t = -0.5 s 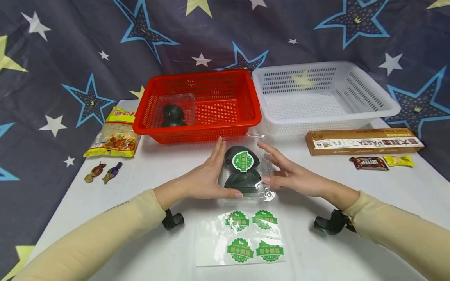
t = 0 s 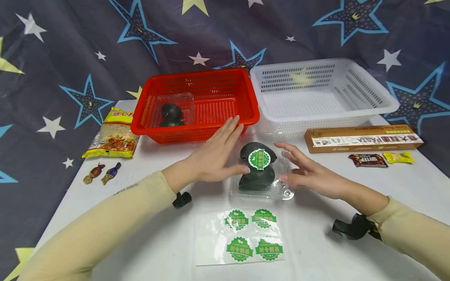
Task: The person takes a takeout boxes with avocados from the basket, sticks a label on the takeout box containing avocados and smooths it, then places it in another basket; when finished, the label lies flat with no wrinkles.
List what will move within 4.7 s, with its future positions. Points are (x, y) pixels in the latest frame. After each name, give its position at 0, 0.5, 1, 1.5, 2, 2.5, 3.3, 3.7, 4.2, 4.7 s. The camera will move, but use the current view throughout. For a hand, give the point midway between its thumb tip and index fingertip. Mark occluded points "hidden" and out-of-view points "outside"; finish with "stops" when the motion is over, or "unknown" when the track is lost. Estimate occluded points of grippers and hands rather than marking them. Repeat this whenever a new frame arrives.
clear plastic box of avocados: (261, 171) (283, 171) (347, 120) (310, 82) (290, 98) (288, 98) (286, 102) stops
left hand: (253, 146) (274, 123) (274, 124) unknown
right hand: (285, 161) (312, 162) (377, 104) (336, 67) (305, 85) (309, 89) (304, 100) (304, 101) (292, 98) (288, 99)

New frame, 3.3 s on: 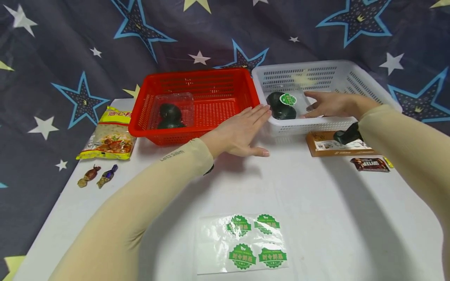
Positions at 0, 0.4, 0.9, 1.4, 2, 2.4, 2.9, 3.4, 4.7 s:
clear plastic box of avocados: (172, 112) (172, 112) (172, 112) (172, 112) (172, 112) (172, 112) (169, 112) (171, 106) (187, 79)
right hand: (308, 103) (308, 103) (296, 100) (292, 101) (287, 95) (229, 96) (178, 108) (179, 107) (207, 69)

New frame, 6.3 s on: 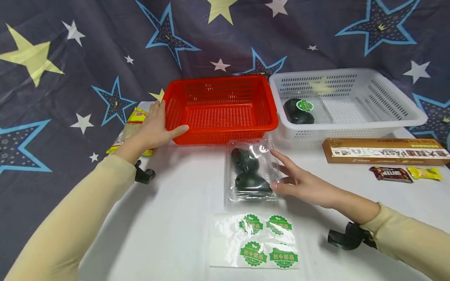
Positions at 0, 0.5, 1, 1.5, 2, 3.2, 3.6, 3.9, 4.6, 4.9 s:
left hand: (184, 114) (242, 173) (245, 175) (239, 169) (228, 155) (236, 162) (235, 160) (232, 163) (232, 199) (231, 199)
right hand: (278, 169) (279, 168) (276, 143) (284, 153) (290, 170) (282, 163) (281, 161) (283, 161) (270, 224) (271, 219)

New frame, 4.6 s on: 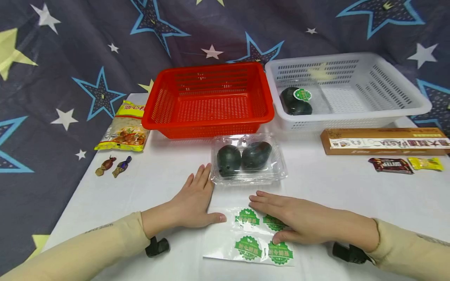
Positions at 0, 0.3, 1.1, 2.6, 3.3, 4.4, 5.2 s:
round green label sticker: (247, 219) (247, 219) (247, 219) (256, 223) (251, 146) (245, 154) (245, 154)
left hand: (227, 196) (226, 196) (238, 228) unknown
right hand: (266, 223) (267, 217) (256, 223) (263, 220) (256, 143) (245, 151) (245, 151)

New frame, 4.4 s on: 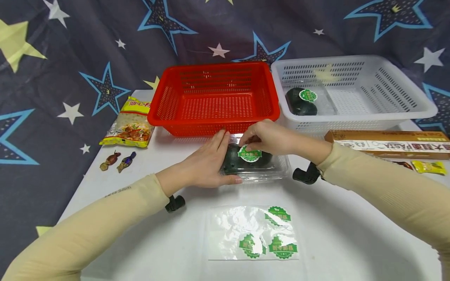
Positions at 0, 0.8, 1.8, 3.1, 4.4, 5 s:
right hand: (250, 150) (251, 150) (254, 175) (265, 177) (255, 176) (246, 164)

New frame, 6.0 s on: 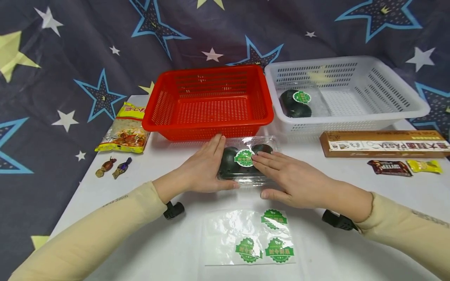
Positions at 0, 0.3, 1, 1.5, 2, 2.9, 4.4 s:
right hand: (263, 179) (252, 182) (240, 166) (255, 164) (259, 178) (238, 174) (242, 174)

